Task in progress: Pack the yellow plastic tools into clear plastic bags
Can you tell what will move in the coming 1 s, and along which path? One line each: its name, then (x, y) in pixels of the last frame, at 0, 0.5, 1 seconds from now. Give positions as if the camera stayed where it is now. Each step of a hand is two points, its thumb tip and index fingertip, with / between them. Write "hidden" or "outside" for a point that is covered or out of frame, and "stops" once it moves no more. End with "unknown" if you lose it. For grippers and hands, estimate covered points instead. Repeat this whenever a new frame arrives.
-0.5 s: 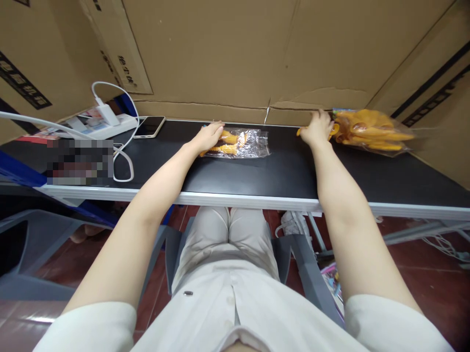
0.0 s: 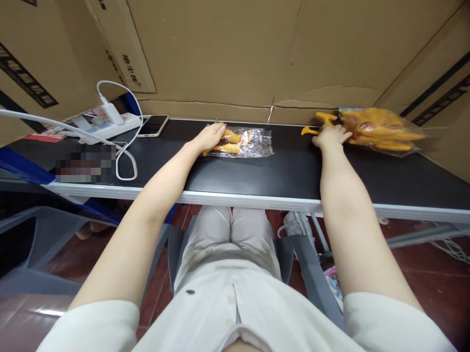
bunch of yellow plastic tools: (319, 125) (314, 122) (298, 138)
right hand: (314, 136)/(321, 131) (312, 119)/(318, 110) (276, 145)/(271, 135)

